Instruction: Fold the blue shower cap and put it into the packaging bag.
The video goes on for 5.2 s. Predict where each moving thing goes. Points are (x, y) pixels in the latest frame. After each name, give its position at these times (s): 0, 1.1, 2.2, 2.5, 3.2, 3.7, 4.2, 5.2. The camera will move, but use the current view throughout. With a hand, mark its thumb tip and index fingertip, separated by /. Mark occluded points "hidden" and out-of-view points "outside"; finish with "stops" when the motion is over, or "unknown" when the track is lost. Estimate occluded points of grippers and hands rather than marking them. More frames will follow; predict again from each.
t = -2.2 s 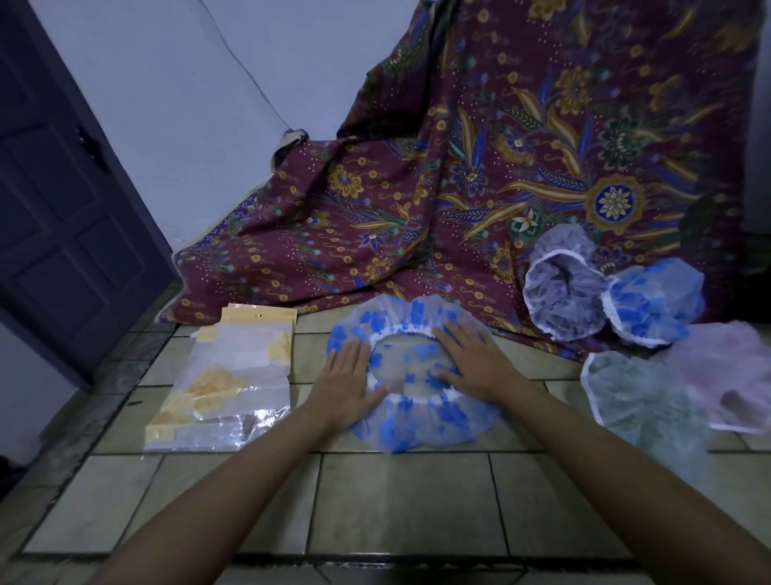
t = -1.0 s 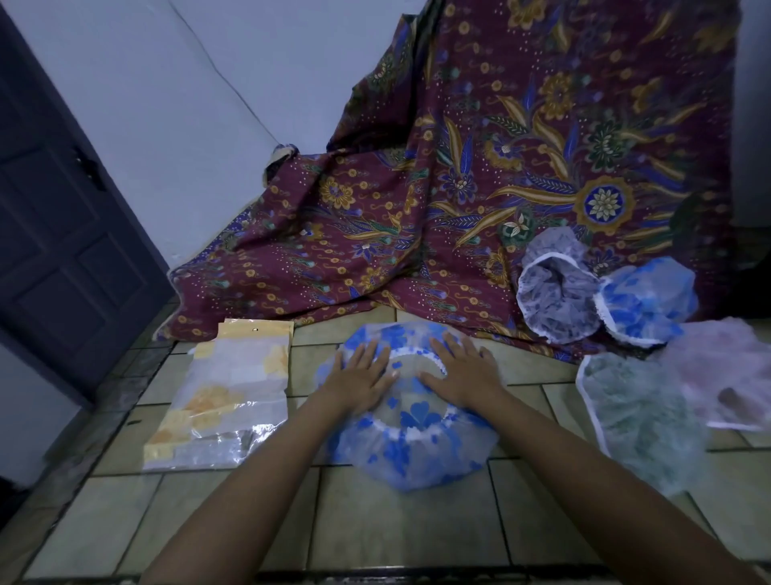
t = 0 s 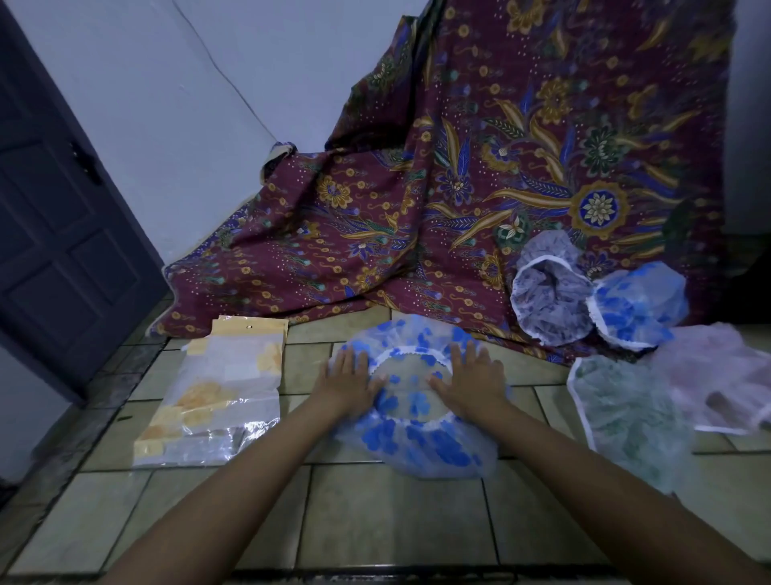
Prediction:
blue floral shower cap: (412, 396) (418, 404) (420, 394) (430, 389) (417, 381) (419, 392) stops
left hand: (377, 377)/(369, 352) (410, 380)/(379, 341) (401, 441)/(398, 380) (304, 434)/(353, 383) (339, 397)/(340, 406) (329, 381)/(318, 403) (348, 399)/(355, 341) (406, 409)/(391, 351)
right hand: (429, 377)/(456, 342) (422, 377)/(441, 342) (460, 441)/(453, 381) (545, 467)/(504, 383) (501, 408)/(501, 413) (511, 382)/(524, 409) (475, 351)/(500, 347) (399, 380)/(431, 346)

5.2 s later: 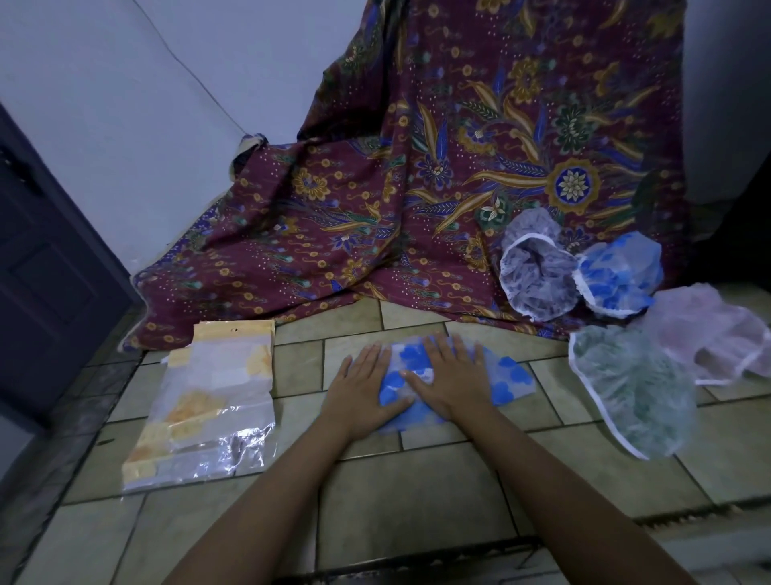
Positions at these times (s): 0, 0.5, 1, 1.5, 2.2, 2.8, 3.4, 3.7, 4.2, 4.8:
blue floral shower cap: (422, 380) (421, 382) (398, 362) (395, 382) (383, 375) (381, 373) (378, 369) (379, 367) (381, 368) (375, 360)
left hand: (409, 397)/(386, 341) (383, 411)/(362, 357) (384, 406)/(339, 374) (388, 449)/(378, 412) (417, 431)/(394, 431) (407, 430)/(391, 439) (399, 402)/(382, 414) (392, 423)/(395, 425) (386, 439)/(401, 426) (387, 402)/(382, 394)
right hand: (398, 370)/(425, 333) (465, 362)/(487, 329) (410, 394)/(406, 356) (427, 372)/(409, 351) (455, 442)/(431, 410) (426, 415)/(441, 422) (433, 391)/(450, 391) (434, 394)/(449, 389) (434, 430)/(431, 416) (424, 381)/(431, 378)

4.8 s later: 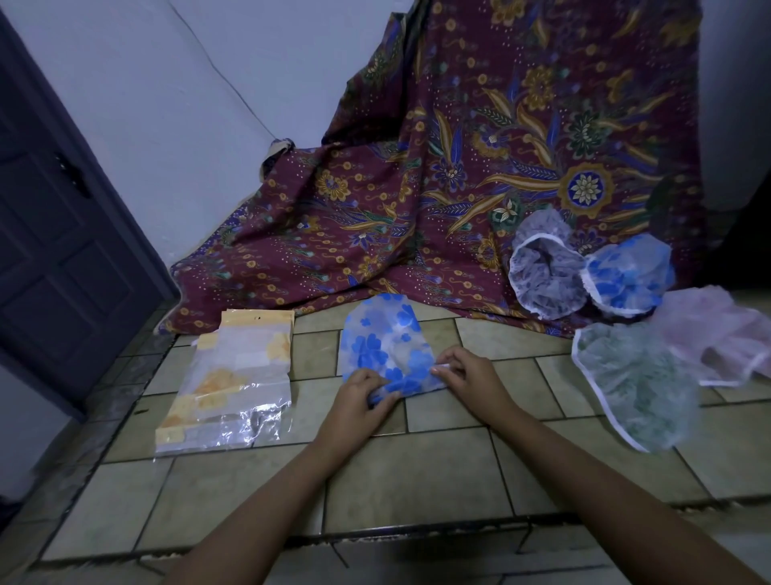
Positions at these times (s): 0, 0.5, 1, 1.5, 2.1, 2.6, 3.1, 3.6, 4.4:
blue floral shower cap: (385, 349) (386, 345) (386, 347) (391, 358) (395, 367) (393, 361) (393, 361) (391, 359) (390, 347)
left hand: (395, 388)/(391, 381) (380, 373)/(384, 375) (388, 396)/(391, 379) (401, 437)/(400, 402) (402, 445)/(408, 386) (403, 416)/(389, 420) (406, 412)/(393, 424) (403, 405)/(393, 410) (406, 384)/(395, 391)
right hand: (431, 370)/(439, 368) (429, 361)/(438, 361) (432, 365)/(434, 368) (436, 416)/(424, 385) (439, 427)/(436, 433) (438, 404)/(449, 408) (435, 392)/(443, 395) (448, 388)/(444, 380) (436, 375)/(436, 371)

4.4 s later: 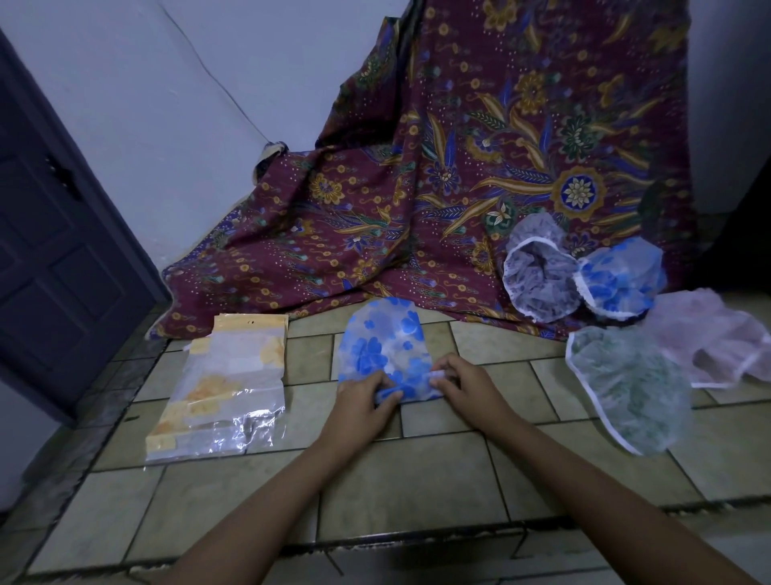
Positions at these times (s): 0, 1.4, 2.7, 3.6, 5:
blue floral shower cap: (384, 351) (387, 350) (392, 343) (398, 348) (406, 345)
left hand: (401, 388)/(390, 395) (385, 396)/(389, 389) (373, 375)/(376, 365) (384, 361)/(371, 362) (395, 358)/(390, 349)
right hand: (431, 379)/(431, 375) (418, 399)/(428, 389) (421, 357)/(426, 349) (422, 357)/(422, 358) (422, 360)/(416, 352)

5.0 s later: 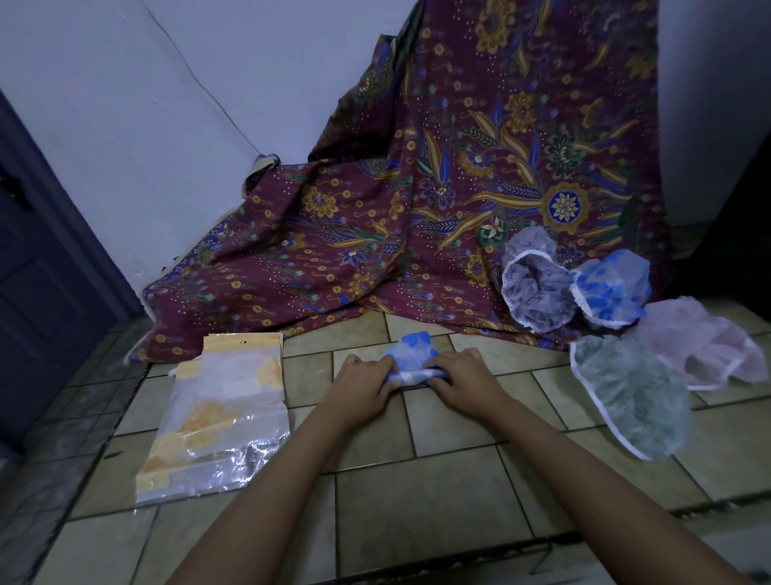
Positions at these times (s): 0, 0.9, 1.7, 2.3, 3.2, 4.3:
blue floral shower cap: (412, 361) (410, 370) (408, 362) (394, 367) (381, 390) (351, 409)
left hand: (405, 374)/(394, 365) (395, 375)/(404, 361) (386, 354)/(389, 339) (384, 360)/(372, 337) (259, 382)/(213, 376) (271, 429)/(205, 425)
right hand: (429, 375)/(421, 367) (433, 351)/(431, 345) (420, 344)/(425, 346) (418, 388)/(409, 368) (383, 397)/(403, 379) (359, 409)/(367, 387)

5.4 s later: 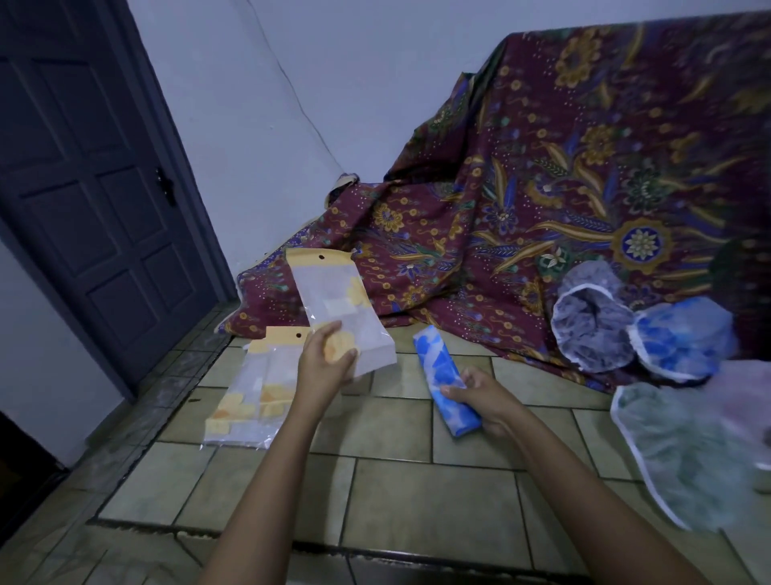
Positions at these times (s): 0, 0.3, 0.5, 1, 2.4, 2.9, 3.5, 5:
blue floral shower cap: (445, 381) (477, 368) (494, 367) (506, 368) (515, 361) (506, 343) (482, 340) (489, 324)
clear packaging bag with yellow header: (339, 314) (374, 290) (392, 276) (439, 274) (473, 300) (458, 299) (442, 315) (492, 327)
left hand: (353, 349)/(342, 325) (388, 327)/(376, 299) (413, 314)/(397, 288) (454, 304)/(435, 288) (505, 345)/(504, 322) (494, 346)/(487, 324) (481, 337)/(457, 330) (510, 347)/(500, 332)
right hand: (438, 392)/(461, 386) (472, 378)/(497, 376) (487, 376)/(508, 375) (499, 374)/(514, 375) (507, 361)/(524, 366) (514, 359)/(514, 347) (505, 363)/(501, 344) (497, 344)/(504, 345)

